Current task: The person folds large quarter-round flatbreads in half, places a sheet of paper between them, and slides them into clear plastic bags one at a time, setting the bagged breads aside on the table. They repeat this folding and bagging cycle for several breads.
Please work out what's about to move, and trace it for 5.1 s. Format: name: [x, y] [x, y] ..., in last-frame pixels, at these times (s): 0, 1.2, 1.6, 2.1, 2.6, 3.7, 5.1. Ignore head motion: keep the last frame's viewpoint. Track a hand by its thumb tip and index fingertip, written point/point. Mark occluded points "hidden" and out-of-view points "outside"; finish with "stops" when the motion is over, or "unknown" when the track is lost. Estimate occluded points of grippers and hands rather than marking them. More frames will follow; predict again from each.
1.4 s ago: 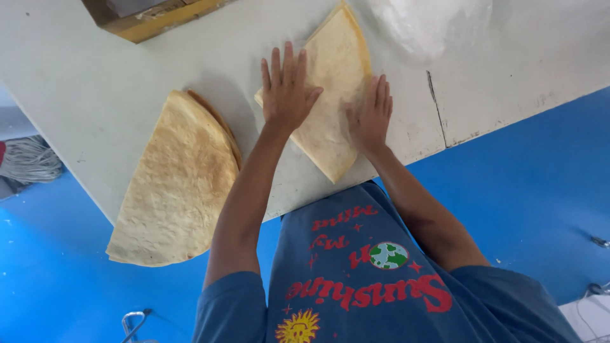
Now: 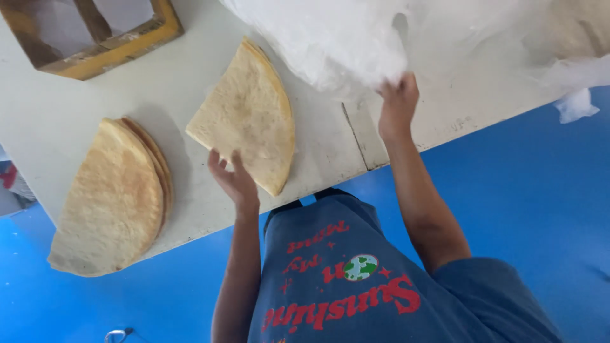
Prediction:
clear plastic bag: [376, 62] [325, 130] [252, 155] [243, 116] [213, 121] [224, 92] [241, 143]
left hand: [239, 153]/[222, 150] [254, 122]/[250, 107] [178, 163]/[177, 155] [191, 130]/[181, 112] [167, 173]/[168, 162] [197, 141]/[204, 153] [197, 190]/[203, 184]
right hand: [385, 80]/[390, 78] [389, 131]/[387, 117] [340, 137]/[331, 121] [290, 88]/[278, 69] [268, 34]/[251, 50] [236, 29]/[239, 55] [310, 166]/[309, 159]

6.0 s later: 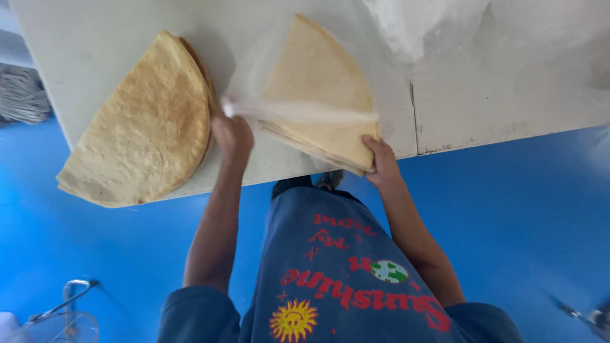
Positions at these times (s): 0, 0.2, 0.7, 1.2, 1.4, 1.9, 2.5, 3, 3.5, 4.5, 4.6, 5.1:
quarter-folded flatbread: [321, 97] [333, 118] [321, 112] [324, 115] [330, 116] [320, 80] [311, 78] [304, 117] [347, 107] [337, 93] [328, 111] [347, 128]
clear plastic bag: [300, 86] [324, 107] [328, 141] [325, 129] [325, 128] [320, 105] [312, 108] [298, 134] [338, 118] [318, 121] [309, 133] [325, 145]
left hand: [238, 113]/[235, 101] [268, 150]/[255, 124] [326, 255]/[320, 250] [233, 83]/[240, 78] [249, 111]/[241, 107] [282, 212]/[288, 216] [265, 160]/[266, 148] [250, 162]/[257, 159] [300, 166]/[307, 155] [346, 182]/[344, 177] [355, 175]/[350, 174] [275, 187]/[273, 177]
right hand: [365, 139]/[360, 131] [367, 157]/[359, 146] [353, 150]/[341, 143] [354, 156]/[349, 148] [356, 162]/[343, 153] [314, 146]/[325, 132] [365, 164]/[371, 154] [320, 179]/[311, 177] [293, 171]/[290, 169] [264, 136]/[254, 111] [278, 103]/[271, 79] [304, 113]/[311, 102]

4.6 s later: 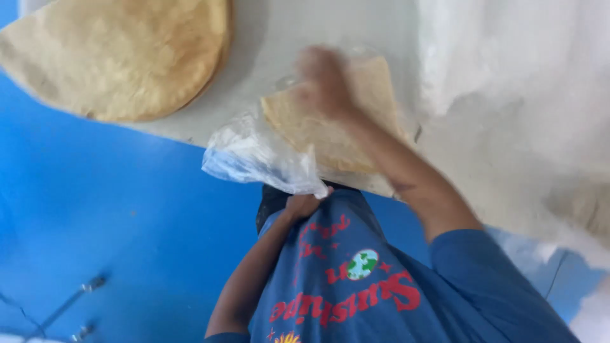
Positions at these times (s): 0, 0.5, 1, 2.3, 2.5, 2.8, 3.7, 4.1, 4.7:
quarter-folded flatbread: [338, 122] [347, 147] [349, 149] [338, 144] [343, 143] [342, 138] [350, 154] [345, 155] [349, 144]
clear plastic bag: [310, 133] [320, 153] [312, 155] [302, 143] [304, 140] [309, 137] [316, 155] [326, 159] [324, 147]
left hand: [332, 192]/[326, 187] [249, 169]/[252, 158] [295, 169]/[293, 164] [281, 135]/[262, 118] [287, 134]/[291, 129] [278, 127]/[285, 122] [292, 145]/[287, 138] [251, 127]/[254, 124] [290, 129]/[286, 116]
right hand: [296, 91]/[300, 64] [315, 114]/[327, 106] [256, 134]/[269, 119] [336, 202]/[345, 158] [306, 190]/[317, 140] [269, 154]/[267, 113] [313, 124]/[324, 118] [265, 163]/[268, 143] [243, 163]/[237, 139]

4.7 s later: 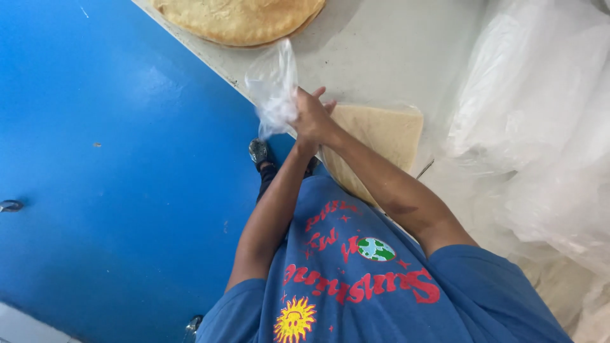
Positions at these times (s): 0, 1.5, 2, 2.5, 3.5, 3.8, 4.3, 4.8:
quarter-folded flatbread: [374, 145] [375, 139] [336, 149] [338, 145] [378, 155] [368, 157] [368, 163] [384, 165]
clear plastic bag: [357, 135] [355, 117] [314, 143] [314, 141] [363, 144] [358, 147] [360, 156] [381, 157]
left hand: [332, 108]/[330, 97] [333, 128]/[305, 121] [293, 154]/[289, 150] [284, 130]/[284, 122] [342, 146]/[344, 132] [345, 131]/[348, 121] [344, 162]/[356, 127] [349, 115]/[351, 108]
right hand: [282, 116]/[285, 94] [327, 88]/[335, 83] [309, 132]/[318, 105] [285, 122]/[287, 113] [321, 131]/[319, 127] [322, 86]/[327, 90] [330, 71]/[329, 63] [361, 86]/[360, 88]

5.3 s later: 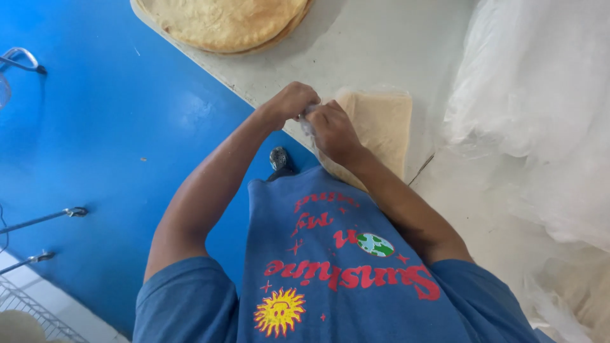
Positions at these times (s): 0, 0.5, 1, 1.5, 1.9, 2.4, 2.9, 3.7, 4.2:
quarter-folded flatbread: [372, 131] [365, 131] [350, 117] [349, 108] [348, 102] [357, 106] [355, 111] [357, 118] [355, 173]
clear plastic bag: [369, 131] [362, 131] [348, 114] [347, 106] [347, 99] [356, 102] [355, 107] [353, 112] [352, 169]
left hand: [315, 100]/[317, 109] [307, 109]/[309, 107] [303, 85]/[307, 87] [316, 59]/[320, 59] [316, 47]/[320, 44] [325, 51]/[328, 60] [319, 44]/[323, 48] [344, 82]/[345, 58] [377, 147]/[371, 142]
right hand: [312, 124]/[312, 123] [307, 115]/[307, 105] [300, 89]/[308, 83] [317, 65]/[320, 59] [326, 49]/[325, 51] [326, 57]/[327, 49] [316, 71]/[324, 68] [380, 152]/[386, 167] [380, 225]/[382, 216]

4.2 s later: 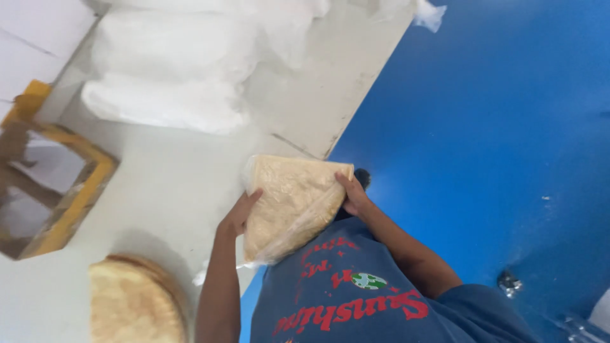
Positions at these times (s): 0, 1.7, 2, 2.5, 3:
quarter-folded flatbread: [291, 203] [257, 74] [253, 90] [269, 52] [269, 52]
clear plastic bag: [286, 207] [264, 68] [256, 86] [272, 47] [272, 47]
left hand: [260, 191]/[261, 189] [255, 128]/[229, 132] [293, 97]/[249, 90] [314, 129]/[272, 121] [350, 139]/[334, 136]

